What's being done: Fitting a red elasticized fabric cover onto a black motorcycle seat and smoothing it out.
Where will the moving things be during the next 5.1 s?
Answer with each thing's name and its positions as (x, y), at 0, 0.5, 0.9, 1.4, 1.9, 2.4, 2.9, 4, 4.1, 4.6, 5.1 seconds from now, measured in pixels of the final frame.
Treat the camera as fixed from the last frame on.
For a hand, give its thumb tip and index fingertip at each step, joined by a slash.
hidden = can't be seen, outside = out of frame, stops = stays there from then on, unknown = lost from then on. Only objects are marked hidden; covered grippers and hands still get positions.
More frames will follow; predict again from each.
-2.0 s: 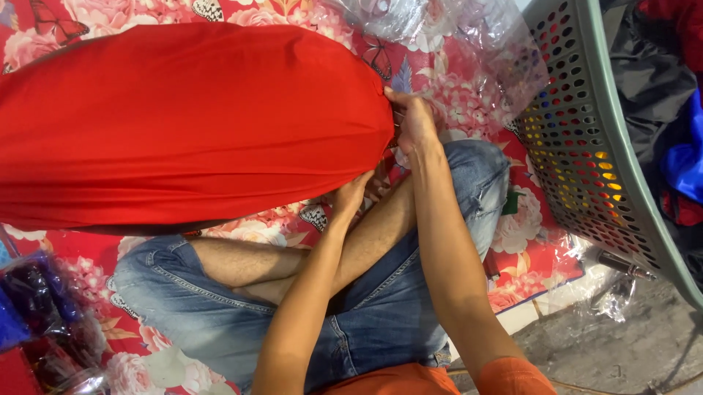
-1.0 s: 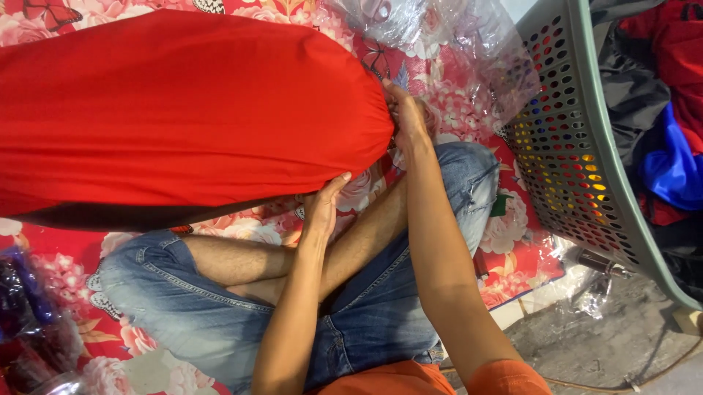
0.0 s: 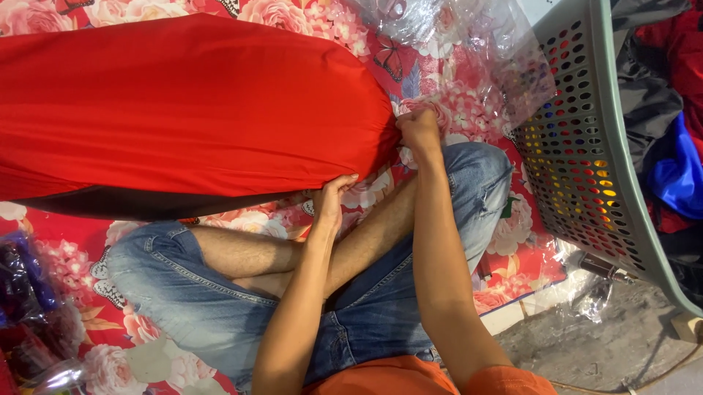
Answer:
red fabric seat cover: (192, 108) (196, 108) (201, 105) (192, 98) (197, 108) (214, 108) (207, 111) (217, 135) (220, 133) (230, 121) (224, 127)
black motorcycle seat: (137, 203) (140, 204) (137, 205) (130, 197) (157, 200) (179, 199) (191, 209) (242, 217) (233, 217) (216, 218) (216, 218)
left hand: (361, 177)/(347, 173) (367, 176)/(356, 171) (361, 172)/(354, 171) (363, 169)/(358, 166) (274, 176)/(284, 176) (181, 200)/(213, 193) (199, 213)/(227, 212) (237, 220)/(246, 228) (235, 217)/(249, 219) (250, 203)/(248, 205) (175, 193)/(182, 199)
right hand: (400, 122)/(397, 122) (406, 117)/(402, 114) (402, 105)/(407, 103) (409, 97)/(407, 102) (389, 72)/(397, 89) (401, 67)/(420, 75) (408, 65)/(424, 69) (405, 81)/(410, 79) (405, 78)/(410, 78) (369, 58)/(374, 58) (328, 109)/(327, 112)

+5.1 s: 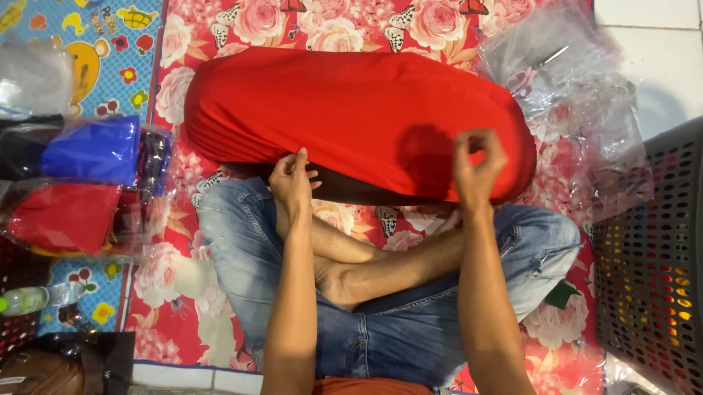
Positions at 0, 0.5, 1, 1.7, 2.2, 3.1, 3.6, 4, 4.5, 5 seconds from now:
red fabric seat cover: (360, 118) (324, 116) (312, 115) (306, 118) (311, 118) (329, 113) (386, 121) (362, 116) (328, 118) (327, 117)
black motorcycle seat: (335, 185) (335, 185) (269, 175) (260, 181) (263, 173) stops
left hand: (302, 148)/(300, 156) (298, 148)/(296, 150) (314, 172)/(323, 174) (304, 187)/(318, 189) (283, 187)/(306, 199) (314, 189)/(326, 201) (333, 181)/(341, 185) (335, 189)/(326, 194) (315, 191)/(322, 190) (298, 187)/(320, 177)
right hand: (458, 138)/(457, 140) (319, 168)/(317, 160) (315, 170)/(317, 172) (315, 181)/(311, 176) (323, 177)/(321, 176) (336, 174)/(338, 172) (392, 171)/(391, 170) (580, 218)/(576, 218) (546, 227)/(554, 227) (536, 204)/(555, 207)

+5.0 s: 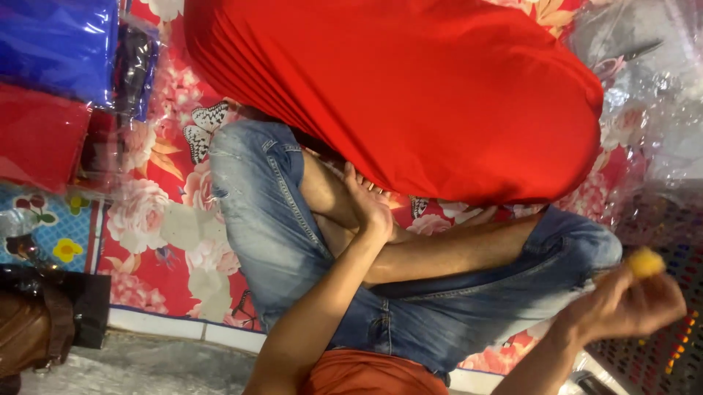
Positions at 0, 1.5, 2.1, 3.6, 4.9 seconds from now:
red fabric seat cover: (395, 88) (384, 67) (389, 84) (400, 63) (409, 71)
small yellow sponge: (645, 263) (287, 2) (591, 151) (231, 51) hidden
left hand: (346, 168)/(364, 157) (393, 166)/(400, 176) (409, 170)/(413, 187) (418, 170)/(414, 174) (433, 171)/(428, 184)
right hand: (623, 259)/(647, 269) (315, 3)/outside (592, 141)/(587, 138) (251, 50)/(238, 51) (302, 110)/(303, 119)

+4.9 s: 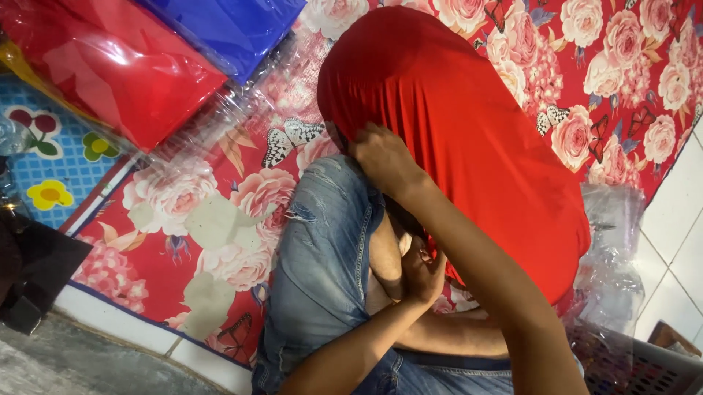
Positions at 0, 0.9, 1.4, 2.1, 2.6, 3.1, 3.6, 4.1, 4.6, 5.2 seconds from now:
red fabric seat cover: (456, 159) (457, 164) (450, 154) (449, 154) (453, 160) (456, 171) (457, 168) (446, 171) (451, 177) (445, 183)
small yellow sponge: hidden (365, 72) (338, 60) (448, 36) (414, 25) (511, 58) (466, 69) (530, 106) (434, 88) (584, 208)
left hand: (444, 246)/(434, 255) (448, 255)/(443, 258) (447, 250)/(441, 258) (441, 252)/(436, 257) (437, 249)/(432, 253) (433, 248)/(430, 253) (432, 247)/(427, 255) (428, 241)/(414, 256) (415, 245)/(404, 256) (405, 241)/(398, 247)
right hand: (367, 149)/(364, 156) (379, 69)/(373, 69) (345, 54)/(342, 56) (443, 34)/(454, 43) (431, 28)/(431, 24) (516, 69)/(511, 65) (480, 82)/(474, 79) (525, 122)/(538, 112) (439, 102)/(440, 88) (582, 211)/(590, 210)

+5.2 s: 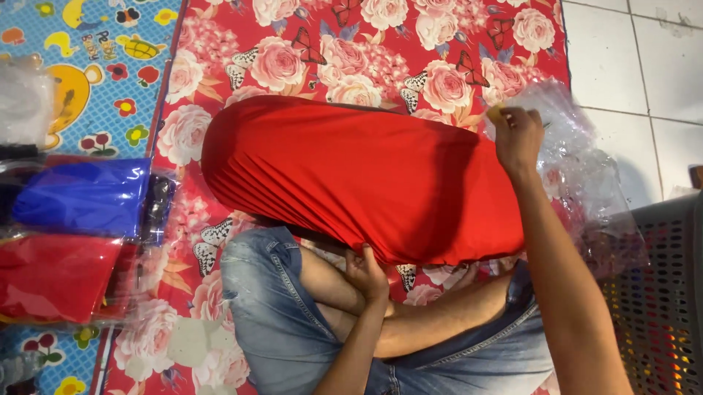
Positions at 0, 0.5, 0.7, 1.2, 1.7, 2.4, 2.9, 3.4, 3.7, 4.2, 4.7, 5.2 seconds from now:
red fabric seat cover: (368, 178) (383, 183) (392, 179) (389, 177) (372, 180) (366, 176) (355, 170) (358, 170) (352, 172) (351, 166) (349, 172) (359, 178)
small yellow sponge: (495, 114) (500, 178) (504, 173) (514, 175) (324, 177) (424, 189) (468, 214) (309, 134) (451, 140) (314, 110) (498, 135) (427, 218)
left hand: (368, 242)/(368, 249) (370, 242)/(362, 248) (368, 245)/(360, 246) (368, 243)/(366, 246) (353, 254)/(353, 254) (352, 250)/(359, 257) (356, 246)/(362, 251) (359, 248)/(363, 252) (358, 244)/(365, 252) (361, 248)/(369, 253) (357, 248)/(364, 255) (359, 252)/(364, 260)
right hand: (496, 118)/(501, 112) (498, 187)/(508, 180) (502, 183)/(510, 180) (510, 183)/(520, 180) (335, 187)/(331, 184) (419, 209)/(421, 204) (461, 222)/(467, 213) (318, 144)/(304, 139) (451, 145)/(443, 140) (323, 123)/(313, 110) (496, 143)/(495, 132) (438, 232)/(430, 223)

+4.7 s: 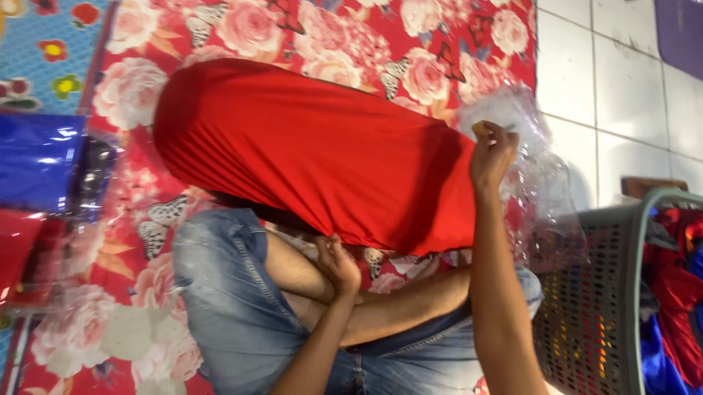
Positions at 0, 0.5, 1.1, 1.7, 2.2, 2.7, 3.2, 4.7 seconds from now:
red fabric seat cover: (327, 156) (339, 163) (336, 159) (343, 163) (334, 162) (335, 160) (331, 158) (334, 164)
small yellow sponge: (481, 129) (406, 210) (432, 227) (487, 193) (523, 195) (482, 156) (440, 115) (518, 196)
right hand: (478, 137)/(479, 126) (416, 224)/(409, 216) (443, 238)/(443, 227) (487, 205)/(494, 196) (524, 195)/(523, 194) (488, 169)/(484, 161) (453, 123)/(443, 115) (511, 199)/(515, 200)

